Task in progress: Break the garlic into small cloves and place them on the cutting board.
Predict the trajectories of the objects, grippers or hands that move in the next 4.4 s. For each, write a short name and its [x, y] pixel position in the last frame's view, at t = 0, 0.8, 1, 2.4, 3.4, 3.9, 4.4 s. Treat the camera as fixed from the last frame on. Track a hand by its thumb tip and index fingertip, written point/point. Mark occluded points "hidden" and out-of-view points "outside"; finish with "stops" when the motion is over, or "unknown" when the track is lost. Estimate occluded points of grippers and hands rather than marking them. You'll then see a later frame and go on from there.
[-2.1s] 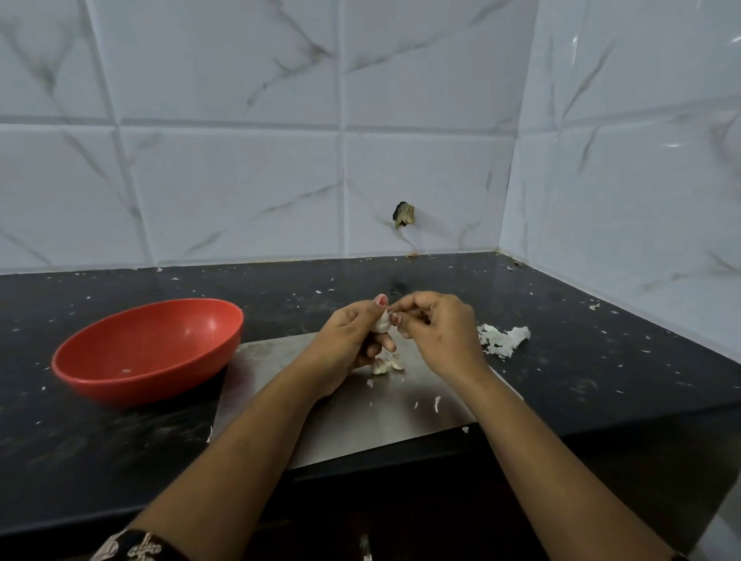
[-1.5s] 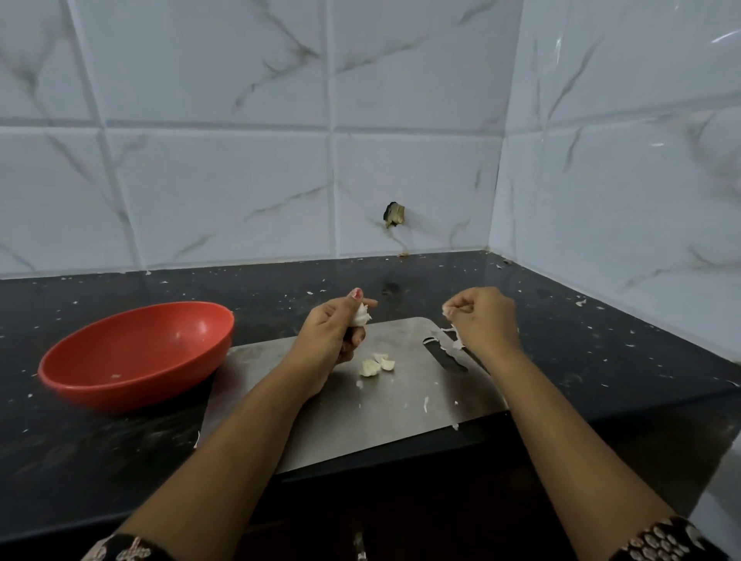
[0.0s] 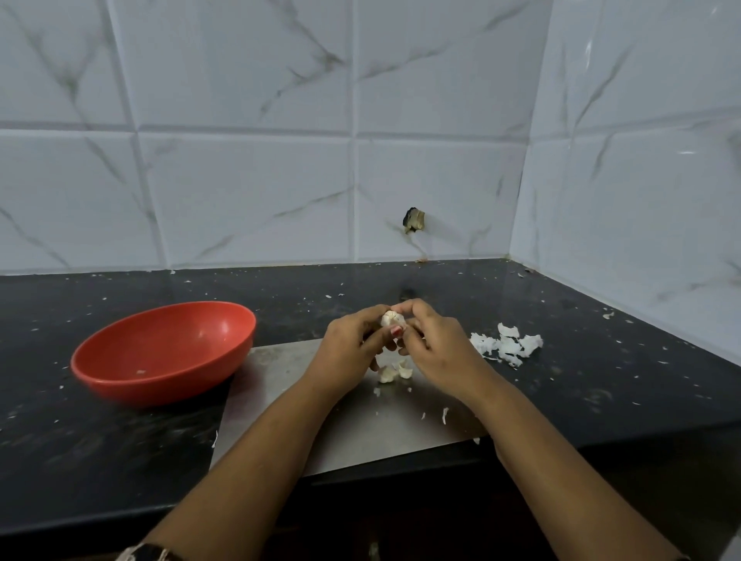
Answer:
white garlic bulb: [393, 322] [397, 319] [395, 317] [395, 323] [403, 323] [394, 316] [392, 303]
left hand: [397, 324]/[405, 313] [399, 323]/[406, 312] [402, 324]/[406, 308] [394, 332]/[406, 293] [390, 320]/[409, 290] [385, 311]/[396, 282] [380, 303]/[394, 291]
right hand: [401, 323]/[390, 310] [411, 311]/[403, 313] [408, 313]/[401, 315] [401, 309]/[392, 308] [410, 309]/[394, 312] [391, 303]/[368, 310] [398, 294]/[379, 305]

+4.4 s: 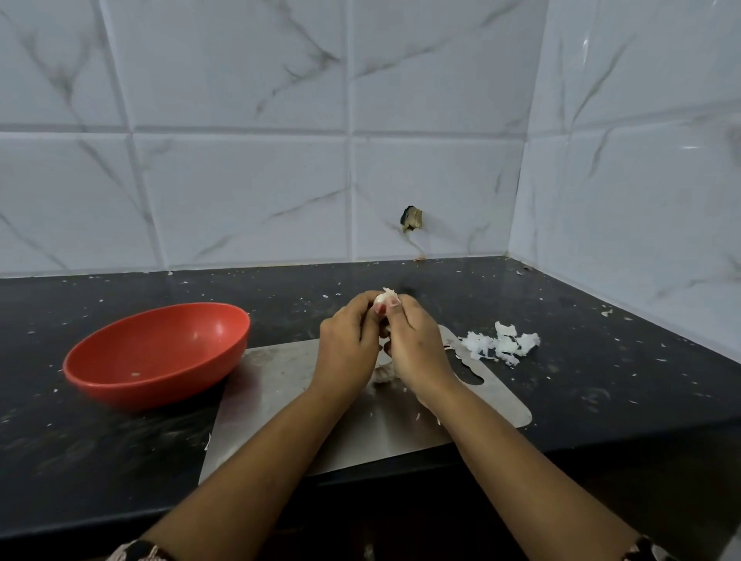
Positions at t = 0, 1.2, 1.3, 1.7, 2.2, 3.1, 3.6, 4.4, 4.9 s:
white garlic bulb: [387, 303] [376, 310] [377, 309] [382, 326] [362, 317] [378, 310] [385, 308] [375, 305] [380, 315]
left hand: [375, 303]/[389, 290] [379, 304]/[378, 323] [377, 300]/[379, 322] [381, 319]/[379, 342] [359, 308]/[367, 328] [379, 307]/[392, 296] [372, 299]/[398, 302] [378, 307]/[381, 294] [386, 319]/[384, 309]
right hand: [393, 293]/[374, 305] [379, 310]/[374, 317] [383, 309]/[379, 320] [388, 328]/[384, 334] [383, 322]/[366, 331] [391, 290]/[379, 311] [397, 287]/[377, 302] [391, 295]/[374, 300] [391, 317]/[370, 315]

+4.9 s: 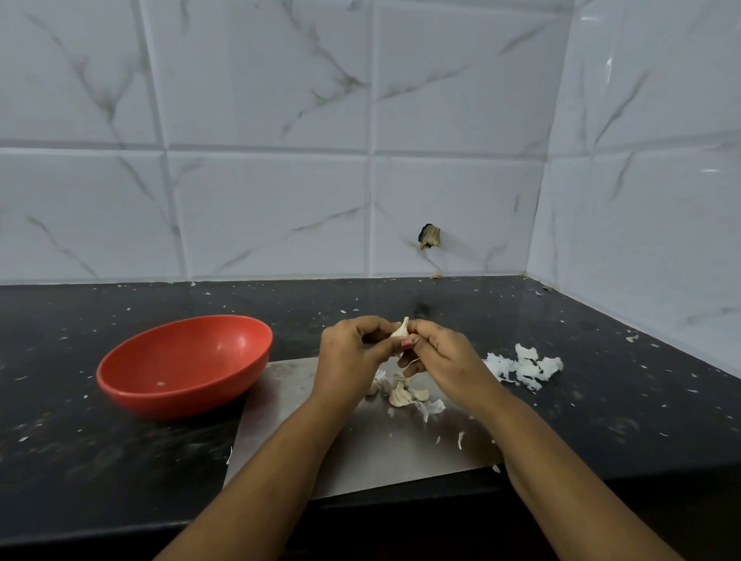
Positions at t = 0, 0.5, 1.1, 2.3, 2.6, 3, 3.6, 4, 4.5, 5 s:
white garlic bulb: [401, 334] [411, 339] [416, 342] [418, 348] [422, 346] [414, 345] [421, 342] [415, 340] [409, 337] [421, 342]
left hand: [407, 338]/[405, 328] [414, 341]/[414, 331] [417, 340]/[424, 322] [416, 354]/[421, 338] [420, 349]/[425, 336] [414, 352]/[420, 330] [421, 348]/[431, 316] [415, 345]/[422, 315] [416, 342]/[415, 319] [425, 349]/[424, 327]
right hand: [411, 336]/[390, 334] [420, 343]/[397, 342] [423, 338]/[415, 345] [423, 344]/[418, 344] [424, 339]/[422, 342] [423, 340]/[421, 345] [429, 337]/[423, 345] [417, 331]/[405, 330] [409, 329]/[403, 327] [427, 324]/[412, 334]

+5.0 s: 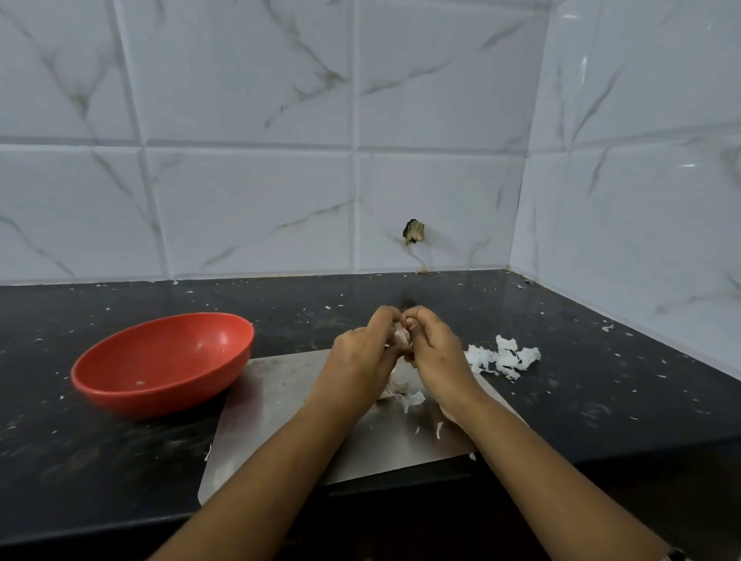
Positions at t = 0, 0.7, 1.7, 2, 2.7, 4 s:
white garlic bulb: [402, 335] [376, 331] [393, 328] stops
left hand: [406, 341]/[404, 320] [370, 339]/[380, 320] [396, 332]/[402, 310] [389, 334]/[398, 321] [398, 341]/[400, 324] [400, 350]/[391, 319]
right hand: [408, 318]/[392, 327] [395, 341]/[389, 353] [402, 315]/[386, 329] [413, 318]/[396, 329] [397, 322]/[384, 337] [392, 321]/[385, 342]

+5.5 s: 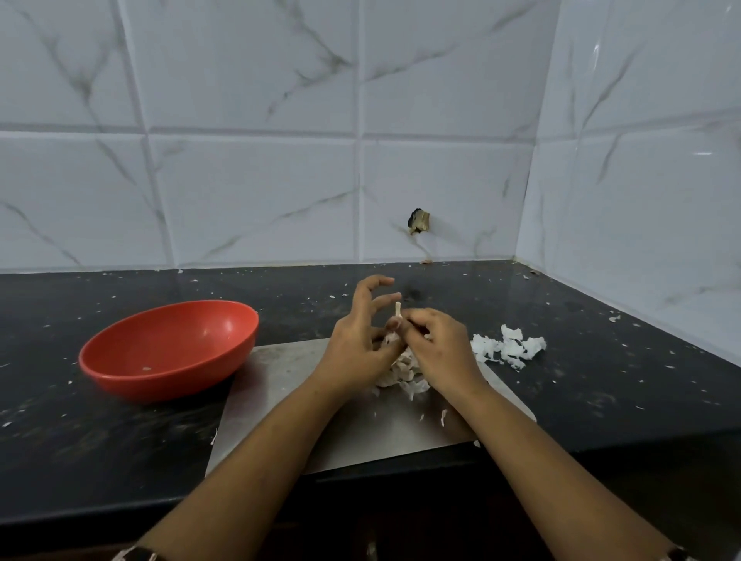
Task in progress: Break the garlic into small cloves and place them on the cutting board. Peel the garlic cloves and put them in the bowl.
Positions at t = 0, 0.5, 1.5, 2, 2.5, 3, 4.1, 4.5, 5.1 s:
white garlic bulb: [395, 326] [401, 321] [379, 323] [389, 326] hidden hidden hidden hidden hidden
thin garlic stem: hidden hidden [390, 311] [400, 310] [507, 310] hidden [540, 376] stops
small garlic clove cluster: hidden hidden hidden hidden hidden hidden [372, 359] [372, 358] [356, 338]
left hand: [403, 336]/[397, 284] [401, 333]/[410, 317] [382, 323]/[384, 310] [402, 330]/[395, 319] [399, 341]/[392, 334] [398, 366]/[387, 340] [376, 360]/[374, 359] [368, 364]/[372, 352] [351, 351]/[343, 330]
right hand: [392, 317]/[387, 327] [404, 307]/[394, 325] [409, 313]/[402, 347] [393, 312]/[390, 305] [499, 302]/[497, 319] [464, 333]/[458, 319] [398, 364]/[386, 349] [374, 352]/[368, 350] [352, 339]/[352, 328]

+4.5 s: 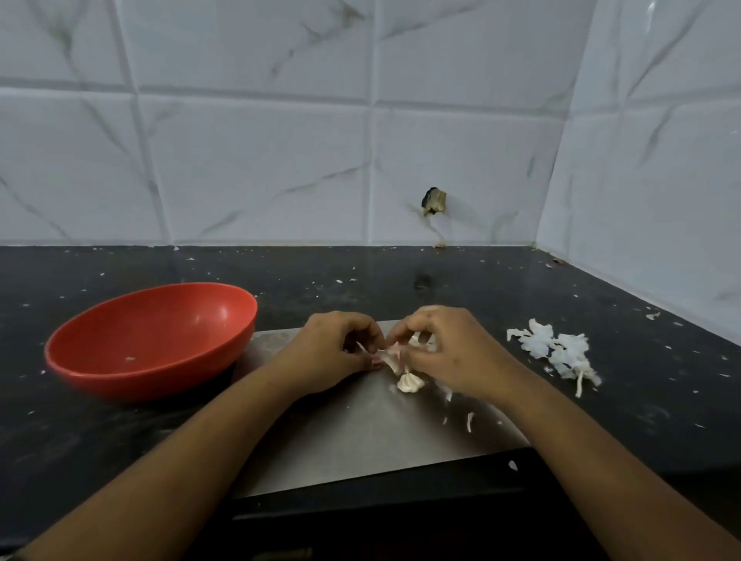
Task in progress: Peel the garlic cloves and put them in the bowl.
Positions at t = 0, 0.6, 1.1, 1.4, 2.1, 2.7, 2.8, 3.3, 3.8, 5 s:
small garlic clove cluster: [386, 355] [367, 332] [375, 330] [377, 331] [382, 322] [373, 331] [367, 344] hidden hidden hidden
small garlic clove piece: hidden hidden hidden hidden hidden hidden hidden [369, 349] [384, 330] hidden
left hand: [380, 361]/[385, 348] [361, 347]/[353, 322] [373, 343]/[370, 323] [386, 348]/[370, 326] [375, 329]/[380, 322] [365, 330]/[367, 329] [362, 337]/[360, 334] [360, 347]/[368, 335] [382, 338]/[386, 325] [375, 365]/[390, 347]
right hand: [388, 349]/[381, 346] [363, 333]/[363, 321] [380, 340]/[381, 316] [388, 325]/[393, 305] [384, 324]/[381, 309] [379, 336]/[369, 326] [381, 341]/[361, 329] [381, 353]/[370, 347] [380, 333]/[382, 328] [397, 393]/[395, 386]

